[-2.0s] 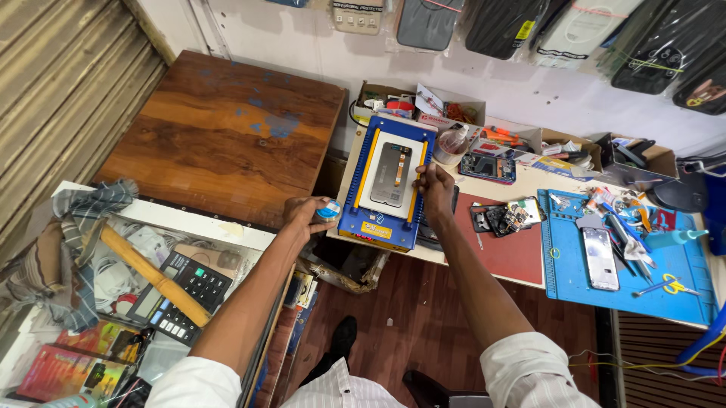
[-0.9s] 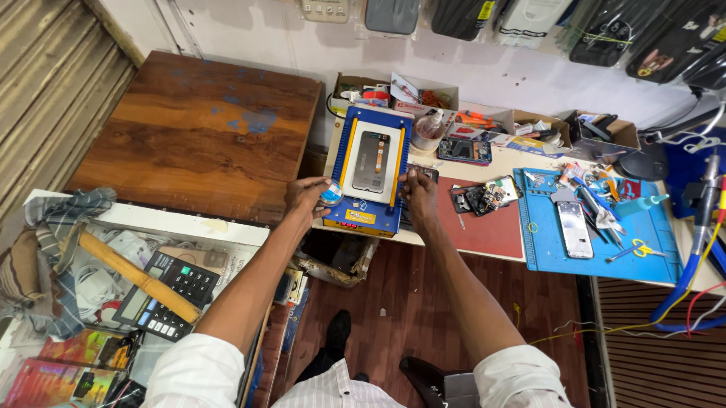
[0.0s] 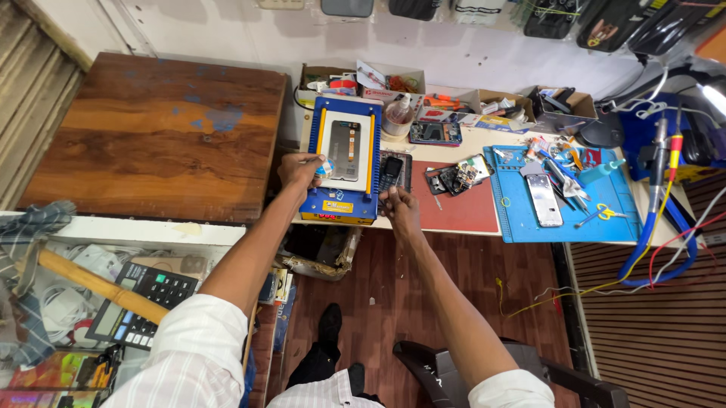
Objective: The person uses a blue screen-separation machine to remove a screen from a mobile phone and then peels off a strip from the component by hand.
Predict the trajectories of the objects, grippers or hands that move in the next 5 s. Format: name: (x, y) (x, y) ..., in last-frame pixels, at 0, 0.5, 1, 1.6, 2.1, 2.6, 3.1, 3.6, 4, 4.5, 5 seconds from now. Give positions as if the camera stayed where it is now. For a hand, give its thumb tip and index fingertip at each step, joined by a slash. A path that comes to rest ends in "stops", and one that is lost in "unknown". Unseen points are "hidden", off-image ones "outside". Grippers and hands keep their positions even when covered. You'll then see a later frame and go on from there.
small blue spool of cutting wire: (322, 170) (321, 173) (306, 183) (292, 207) (305, 209) (311, 195) (314, 188) (313, 184) (311, 183) stops
left hand: (324, 158)/(319, 159) (322, 162)/(318, 158) (306, 171)/(305, 169) (289, 197)/(290, 195) (301, 197)/(305, 196) (306, 181)/(308, 183) (315, 177)/(314, 176) (318, 172)/(316, 169) (318, 175)/(316, 170) (317, 174)/(314, 169) (315, 173)/(311, 166)
right hand: (392, 187)/(381, 199) (389, 193)/(379, 205) (385, 177)/(375, 187) (378, 154)/(368, 165) (380, 155)/(370, 169) (386, 169)/(376, 180) (388, 182)/(378, 193) (390, 192)/(378, 203) (392, 197)/(380, 208) (392, 207)/(380, 216) (392, 216)/(380, 227)

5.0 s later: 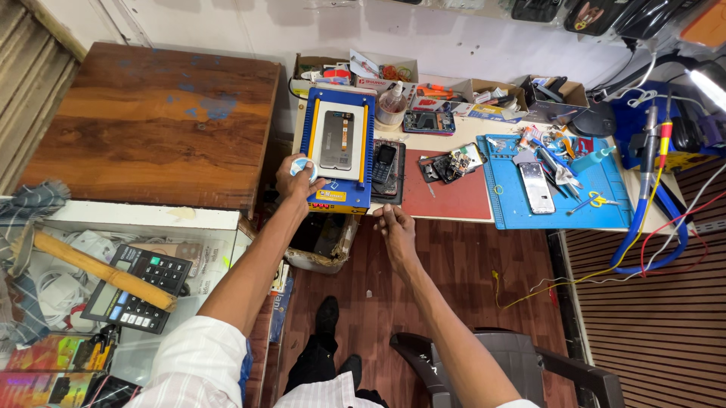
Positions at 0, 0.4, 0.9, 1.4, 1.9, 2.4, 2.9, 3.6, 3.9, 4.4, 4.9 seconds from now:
small blue spool of cutting wire: (303, 169) (306, 168) (307, 177) (277, 172) (231, 158) (265, 144) (294, 138) (325, 145) (338, 163) (342, 159) (336, 147)
left hand: (310, 163)/(306, 156) (307, 161)/(306, 153) (305, 168)/(307, 166) (273, 156)/(278, 164) (230, 142)/(238, 147) (273, 132)/(283, 136) (302, 128)/(310, 132) (331, 135)/(337, 137) (344, 157)/(347, 156) (350, 150)/(353, 151) (344, 137)/(350, 136)
right hand: (386, 205)/(375, 216) (388, 267)/(378, 274) (365, 194)/(363, 191) (305, 161)/(301, 151) (278, 157)/(276, 162) (328, 107)/(323, 108) (352, 132)/(348, 124) (398, 136)/(406, 143) (401, 154)/(406, 152) (399, 156)/(392, 147) (396, 147)/(408, 158)

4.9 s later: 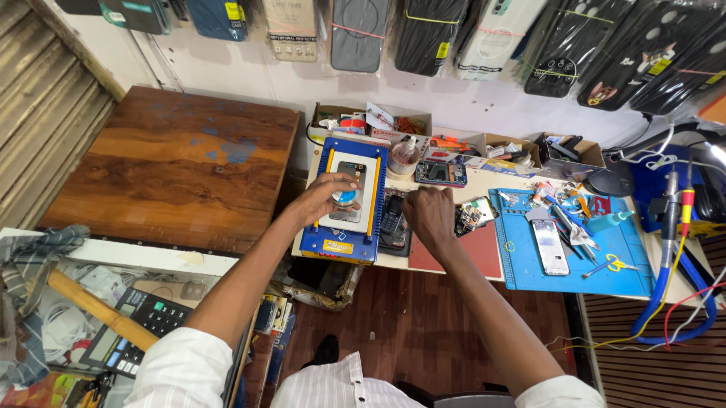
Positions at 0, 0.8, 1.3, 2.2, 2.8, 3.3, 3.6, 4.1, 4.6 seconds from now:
small blue spool of cutting wire: (345, 196) (353, 183) (370, 201) (362, 199) (369, 208) (335, 187) (324, 170) (317, 163) (316, 167)
left hand: (353, 187)/(359, 186) (371, 173)/(369, 175) (388, 195)/(385, 196) (381, 195)/(378, 193) (374, 202)/(380, 196) (348, 178)/(350, 179) (332, 157)/(338, 161) (332, 152)/(327, 156) (326, 153)/(322, 159)
right hand: (403, 200)/(415, 210) (407, 207)/(413, 205) (407, 206)/(412, 205) (390, 218)/(383, 216) (406, 177)/(407, 177) (382, 154)/(378, 157) (363, 159)/(362, 161) (358, 149)/(358, 148) (356, 150)/(361, 146)

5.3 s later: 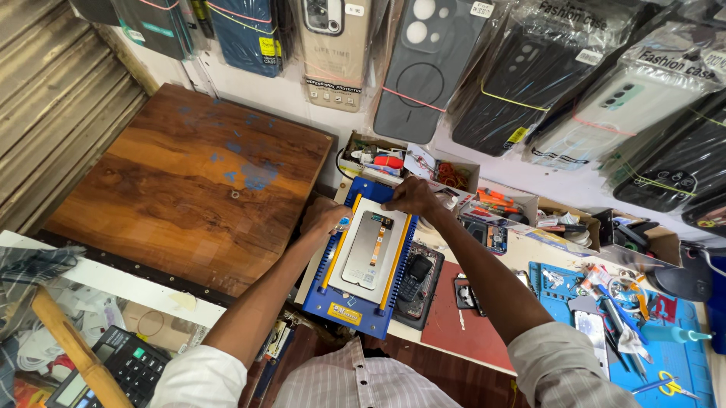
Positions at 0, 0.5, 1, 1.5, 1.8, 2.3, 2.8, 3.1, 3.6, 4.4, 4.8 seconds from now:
small blue spool of cutting wire: (341, 224) (341, 223) (341, 225) (340, 226) (340, 226) (341, 224) (341, 225) (339, 228) (346, 228) (355, 219) (358, 218)
right hand: (386, 209)/(395, 205) (385, 207)/(397, 205) (384, 207)/(396, 203) (384, 207)/(396, 203) (384, 205)/(396, 202) (383, 206)/(396, 203) (383, 206)/(395, 202) (383, 207)/(396, 204) (392, 211)/(406, 210) (411, 225)/(418, 231) (411, 232)/(417, 243)

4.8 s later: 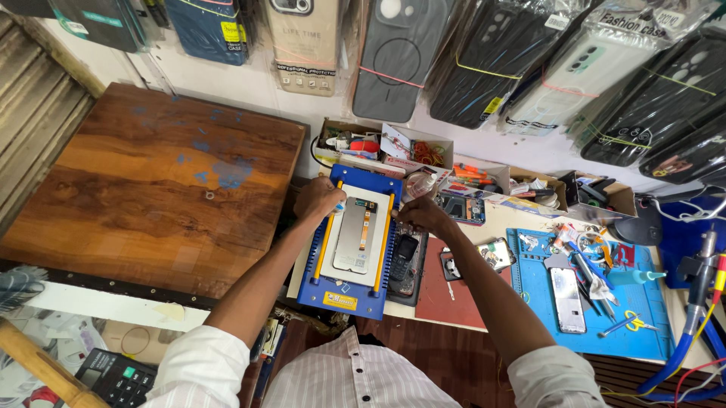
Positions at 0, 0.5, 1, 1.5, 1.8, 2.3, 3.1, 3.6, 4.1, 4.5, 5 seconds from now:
small blue spool of cutting wire: (339, 205) (332, 213) (321, 219) (315, 237) (316, 246) (320, 252) (326, 256) (300, 264) (297, 269) (314, 259) (324, 253)
left hand: (343, 197)/(334, 198) (339, 203)/(332, 205) (325, 208)/(318, 211) (319, 225)/(318, 231) (318, 233)/(318, 240) (325, 241)/(318, 240) (331, 240)/(325, 245) (305, 250)/(307, 255) (304, 250)/(306, 250) (321, 243)/(318, 243) (330, 244)/(330, 241)
right hand: (394, 213)/(400, 223) (385, 222)/(395, 234) (387, 236)/(394, 244) (391, 256)/(399, 266) (390, 256)/(400, 268) (393, 267)/(403, 280) (391, 285)/(394, 301) (398, 264)/(393, 274) (413, 234)/(405, 247) (401, 255)/(398, 267) (401, 266)/(397, 278)

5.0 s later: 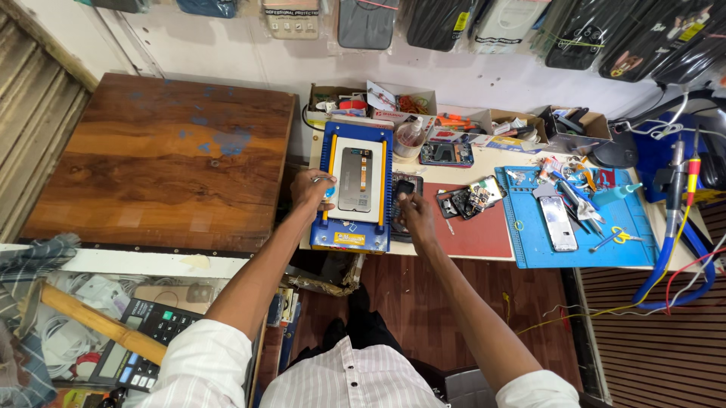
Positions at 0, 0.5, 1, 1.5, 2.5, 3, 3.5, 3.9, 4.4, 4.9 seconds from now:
small blue spool of cutting wire: (329, 192) (309, 208) (311, 206) (328, 192) (306, 217) (325, 198) (330, 198) (307, 214) (311, 204) (323, 191)
left hand: (333, 182)/(333, 179) (311, 193)/(313, 196) (313, 193)/(311, 196) (332, 181)/(329, 181) (305, 201)/(304, 204) (326, 183)/(324, 185) (332, 184)/(328, 186) (309, 201)/(307, 202) (314, 192)/(311, 194) (326, 178)/(324, 178)
right hand: (401, 194)/(399, 207) (390, 175)/(390, 188) (388, 180)/(388, 194) (396, 203)/(395, 218) (386, 175)/(386, 188) (393, 200)/(393, 213) (409, 201)/(405, 211) (397, 177)/(398, 175) (397, 202)/(390, 198) (406, 208)/(400, 215)

